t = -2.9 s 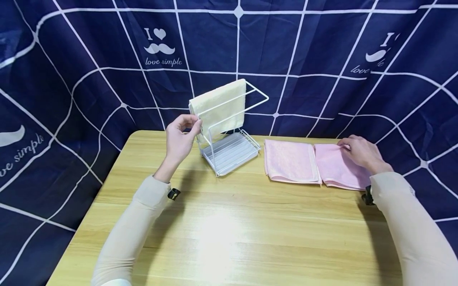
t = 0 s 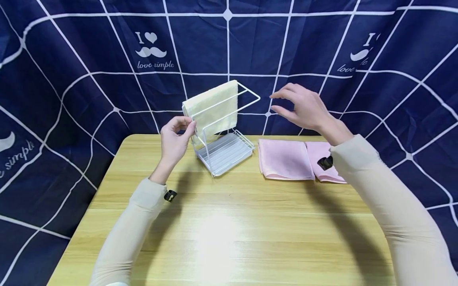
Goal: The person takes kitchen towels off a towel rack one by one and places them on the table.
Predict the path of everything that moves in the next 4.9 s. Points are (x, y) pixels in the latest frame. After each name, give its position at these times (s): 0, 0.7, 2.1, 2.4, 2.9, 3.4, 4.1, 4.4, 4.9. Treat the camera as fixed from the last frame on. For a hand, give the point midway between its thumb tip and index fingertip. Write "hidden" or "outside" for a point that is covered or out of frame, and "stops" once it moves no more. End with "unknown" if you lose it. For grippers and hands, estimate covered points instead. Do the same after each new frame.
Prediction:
right hand: (280, 102) (248, 94) (219, 92) (215, 93) (216, 93) (216, 93) (217, 90) (218, 88) (221, 79)

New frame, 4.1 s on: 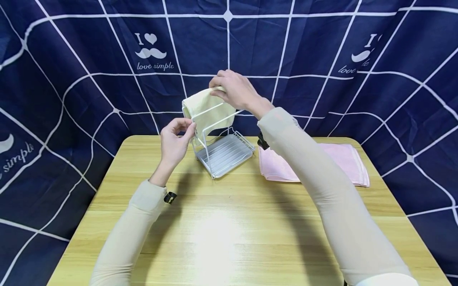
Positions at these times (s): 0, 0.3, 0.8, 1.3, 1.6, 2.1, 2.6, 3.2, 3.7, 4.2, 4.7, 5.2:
pale yellow kitchen towel: (212, 110) (212, 107) (212, 102) (215, 95) (218, 92) (227, 84) (238, 80) (257, 85) (280, 86) (298, 107) (301, 130) (303, 153)
right hand: (217, 91) (218, 89) (222, 80) (228, 74) (232, 69) (243, 64) (260, 56) (282, 50) (308, 51) (326, 71) (326, 104) (323, 132)

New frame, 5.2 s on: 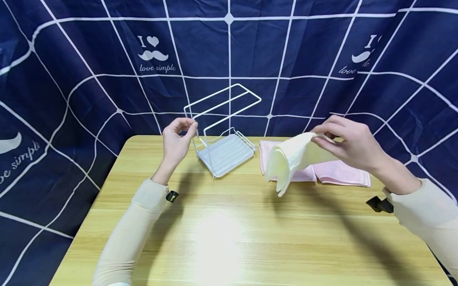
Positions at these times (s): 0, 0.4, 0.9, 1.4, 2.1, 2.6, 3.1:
pale yellow kitchen towel: (299, 157) (302, 171) (304, 192) (310, 214) (310, 227) (303, 224) (301, 224)
right hand: (321, 136) (322, 155) (322, 179) (327, 203) (320, 210) (310, 199) (303, 197)

